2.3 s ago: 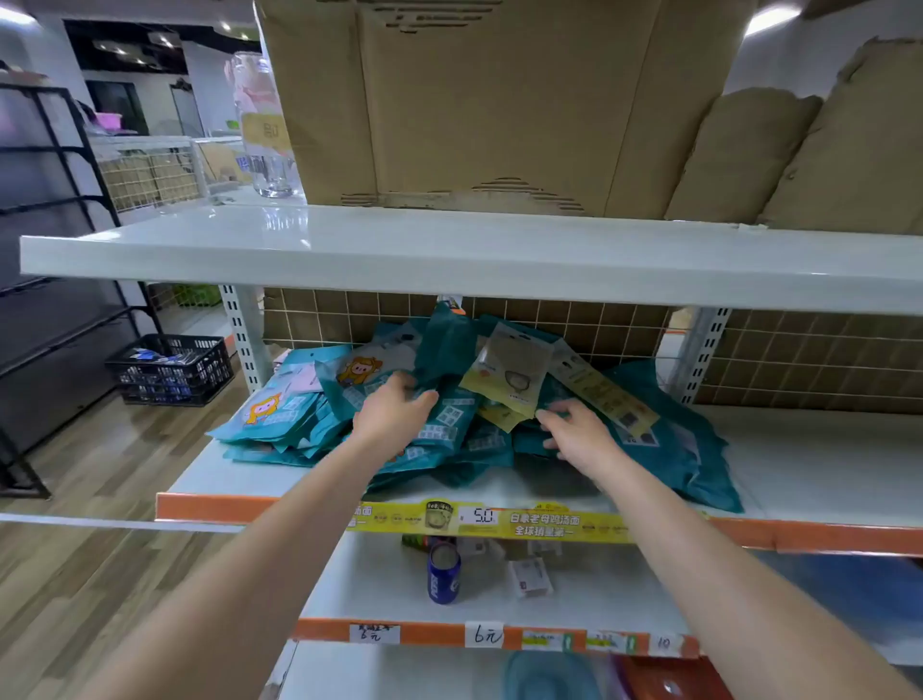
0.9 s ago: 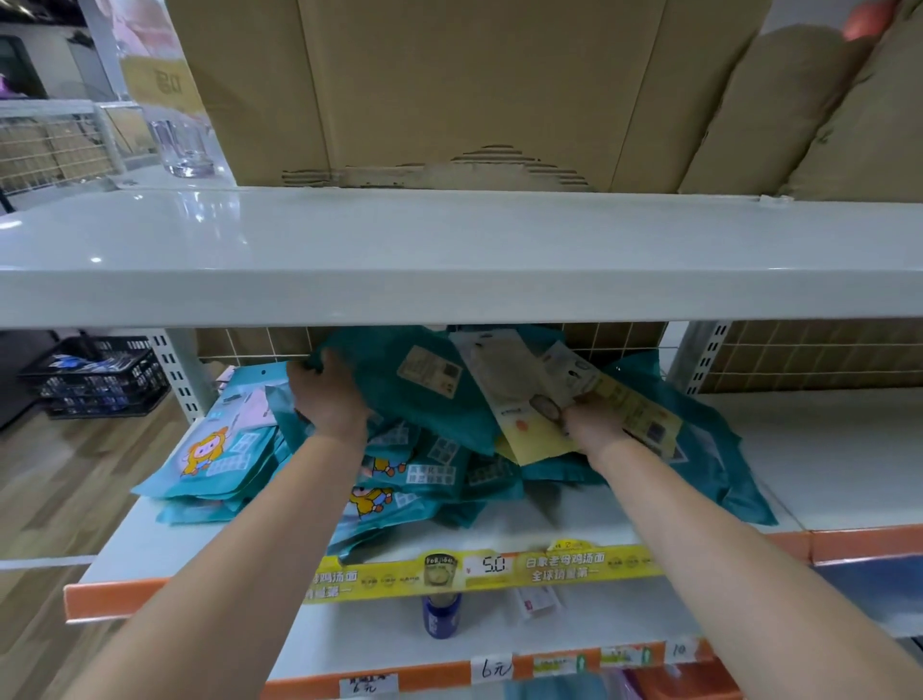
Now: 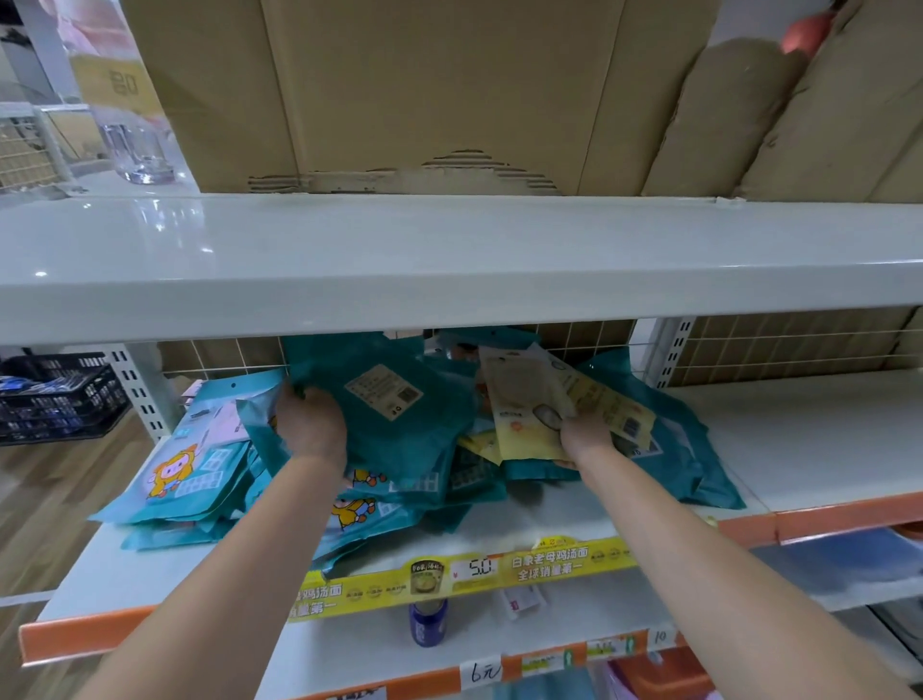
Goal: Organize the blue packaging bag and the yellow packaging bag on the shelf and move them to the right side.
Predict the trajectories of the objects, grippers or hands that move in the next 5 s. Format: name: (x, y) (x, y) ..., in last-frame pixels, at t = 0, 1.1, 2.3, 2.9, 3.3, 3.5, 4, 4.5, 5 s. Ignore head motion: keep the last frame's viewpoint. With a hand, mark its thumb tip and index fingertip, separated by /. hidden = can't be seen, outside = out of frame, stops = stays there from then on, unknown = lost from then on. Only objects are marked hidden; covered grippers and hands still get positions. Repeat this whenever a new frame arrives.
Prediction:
teal bag with yellow-rimmed mirror: hidden (501, 379) (540, 423) (829, 472) (892, 460) (882, 439) (899, 393) outside outside
yellow hand-mirror bag: (528, 401) (513, 441) (630, 431) (821, 473) (890, 472) (883, 451) (854, 457) (837, 449) (837, 449)
teal bag with grey-rimmed mirror: (382, 401) (330, 406) stops
left hand: (300, 394)/(300, 375) (474, 386)/(432, 393) (466, 406)/(454, 399) (668, 461)/(641, 454) (744, 457)/(690, 453) (746, 444)/(699, 440) (775, 409)/(748, 409) (894, 402)/(890, 410) outside
right hand: (565, 425)/(563, 423) (538, 396)/(528, 387) (663, 458)/(651, 433) (860, 489)/(845, 470) outside/(914, 474) (920, 467)/(902, 451) (880, 463)/(870, 452) outside outside

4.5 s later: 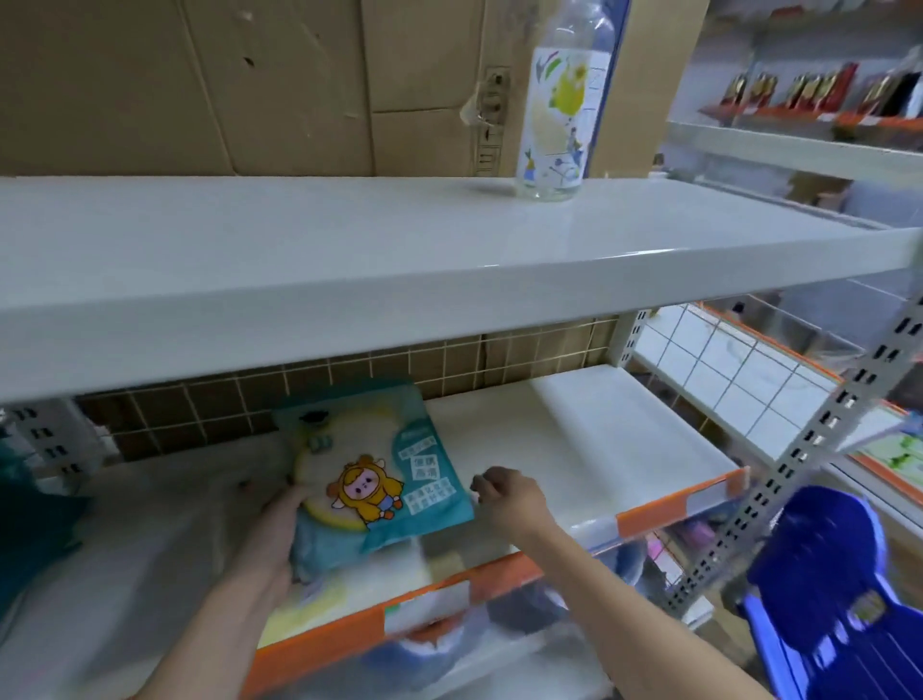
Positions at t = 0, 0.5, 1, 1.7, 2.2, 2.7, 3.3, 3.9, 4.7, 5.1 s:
teal bag with yellow-rimmed mirror: (372, 473) (599, 445) (643, 430) (603, 431) stops
yellow hand-mirror bag: outside outside outside outside outside outside outside outside outside (198, 541)
left hand: (320, 480)/(332, 487) (548, 464)/(548, 456) (548, 490)/(517, 469) (293, 558)/(300, 556) outside outside outside outside outside outside
right hand: (477, 480)/(475, 493) (632, 456)/(633, 448) (679, 442)/(675, 433) (439, 491)/(428, 494) (71, 633)/(46, 646) outside outside outside outside (216, 554)/(230, 538)

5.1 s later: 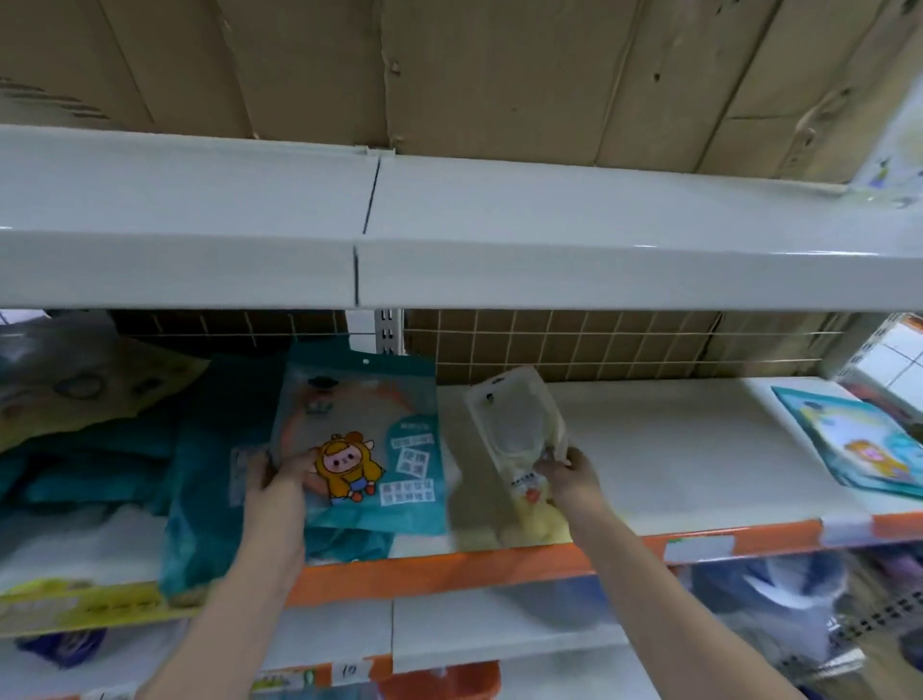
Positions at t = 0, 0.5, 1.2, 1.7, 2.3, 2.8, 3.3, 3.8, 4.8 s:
teal bag with orange-rimmed mirror: (361, 445) (436, 477) (576, 447) (778, 448) (883, 439) (898, 443) hidden hidden hidden
yellow hand-mirror bag: (522, 450) (549, 476) (554, 474) stops
teal cartoon mirror bag: (224, 476) (224, 476) (224, 476) (224, 476) (224, 476) (224, 476) (224, 476) (261, 464) (169, 433)
teal cartoon mirror bag: (351, 450) (351, 450) (351, 450) (351, 450) (351, 450) (351, 450) (351, 450) (351, 450) (338, 425)
left hand: (314, 451)/(295, 435) (384, 491)/(363, 475) (508, 447)/(524, 462) (729, 470)/(720, 465) (737, 522)/(712, 520) (715, 496)/(696, 469) (459, 527)/(449, 507) (190, 556)/(160, 532) (96, 427)/(88, 414)
right hand: (535, 464)/(539, 455) (580, 476)/(580, 467) (666, 456)/(644, 471) (817, 481)/(812, 449) outside (842, 460)/(851, 449) (599, 476)/(594, 456) (387, 507)/(402, 485) (402, 399)/(404, 401)

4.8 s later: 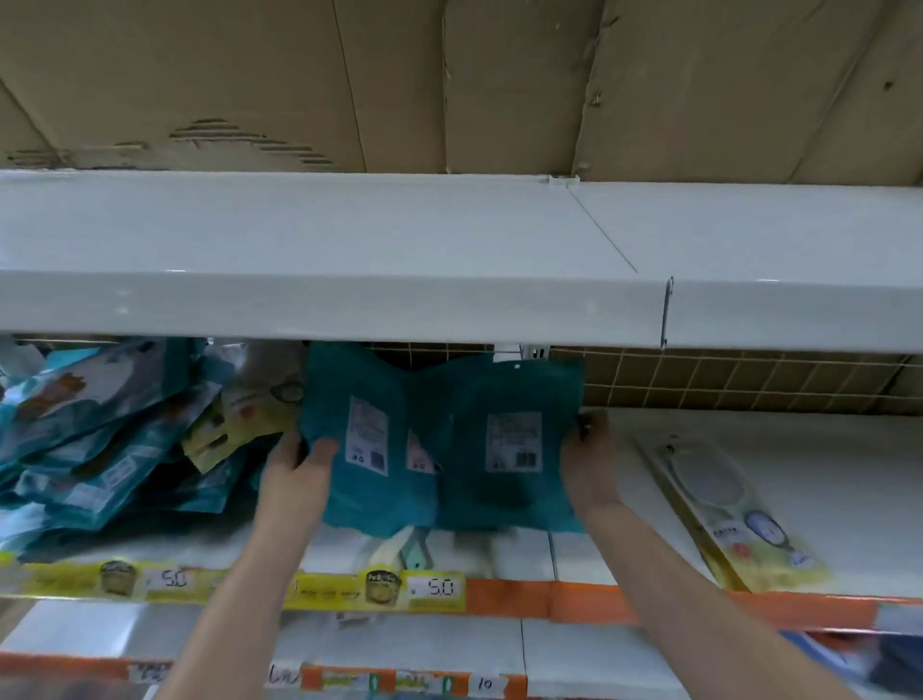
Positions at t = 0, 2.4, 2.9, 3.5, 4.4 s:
teal cartoon mirror bag: (368, 440) (750, 519) outside outside outside
teal cartoon mirror bag: (512, 443) outside outside outside hidden
left hand: (332, 433)/(325, 421) (729, 493)/(704, 512) (902, 485)/(880, 497) outside (815, 483)/(813, 486)
right hand: (572, 421)/(572, 423) outside outside outside outside

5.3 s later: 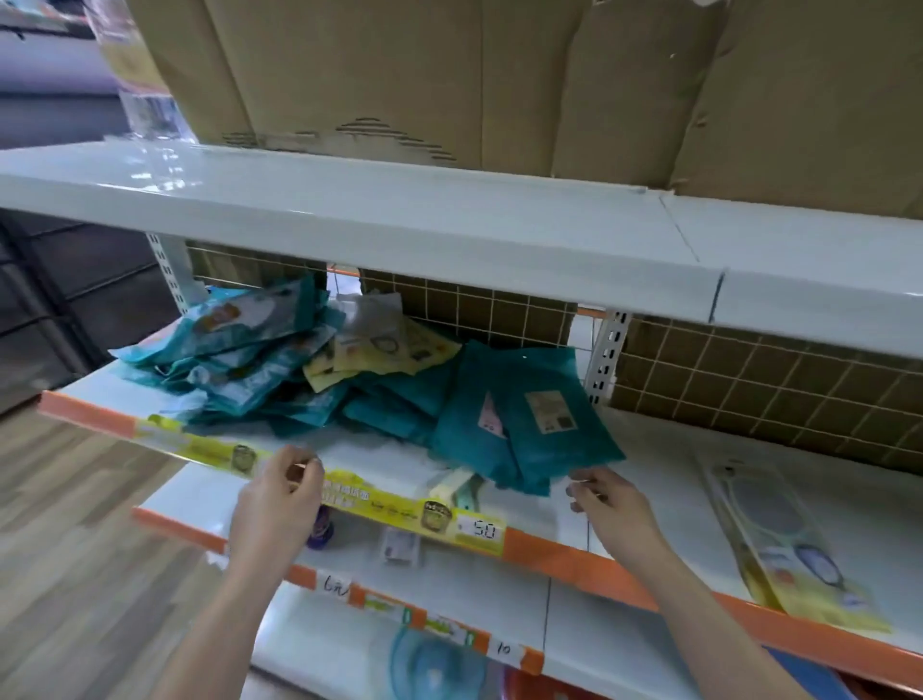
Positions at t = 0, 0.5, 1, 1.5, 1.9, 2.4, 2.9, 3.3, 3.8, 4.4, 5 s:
teal bag with grey-rimmed mirror: (242, 318) (242, 318) (242, 318) (255, 325) (263, 333) (254, 340) (216, 316) (235, 330) (345, 409) (535, 482) (668, 469)
yellow hand-mirror bag: (371, 335) (371, 335) (362, 332) (337, 335) (335, 308) (345, 321) (347, 334) (357, 381) (451, 478) (703, 589) (793, 531)
left hand: (315, 460)/(323, 461) (213, 401)/(218, 401) (202, 332)/(179, 333) (216, 318)/(193, 313) (232, 307)/(208, 285) (242, 308)/(222, 313) (190, 282)/(202, 301) (214, 291)/(233, 299) (322, 363)/(334, 366) (489, 442)/(491, 440) (602, 439)/(610, 451)
right hand: (575, 488)/(568, 480) (435, 381)/(427, 379) (375, 334)/(392, 339) (323, 345)/(361, 350) (347, 323)/(359, 334) (341, 318)/(372, 317) (340, 335)/(379, 336) (340, 387)/(396, 403) (472, 507)/(461, 511) (723, 632)/(724, 617) (820, 542)/(846, 523)

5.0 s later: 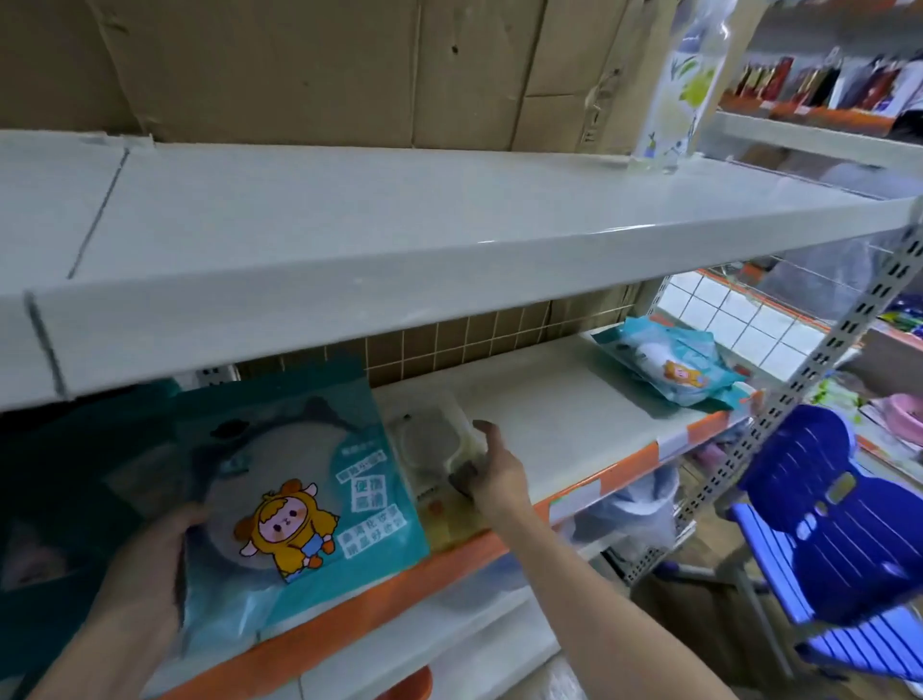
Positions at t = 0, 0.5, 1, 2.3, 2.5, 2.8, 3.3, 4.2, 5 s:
teal bag with grey-rimmed mirror: (296, 498) (495, 424) (672, 354) (659, 351) stops
teal bag with orange-rimmed mirror: hidden hidden hidden outside outside outside outside outside (75, 598)
teal cartoon mirror bag: (149, 487) (149, 487) (149, 487) (149, 487) (149, 487) (149, 487) (149, 487) (115, 490) (179, 540)
left hand: (212, 500)/(239, 501) (443, 437)/(454, 440) (605, 414)/(573, 412) (404, 574)/(374, 566) outside outside outside outside (25, 623)/(13, 572)
right hand: (459, 463)/(470, 433) (556, 393)/(538, 424) (697, 361)/(695, 353) (548, 425)/(539, 428) (469, 477)/(460, 484) (349, 554)/(337, 566) (149, 561)/(177, 542) (116, 570)/(112, 506) (132, 622)/(123, 598)

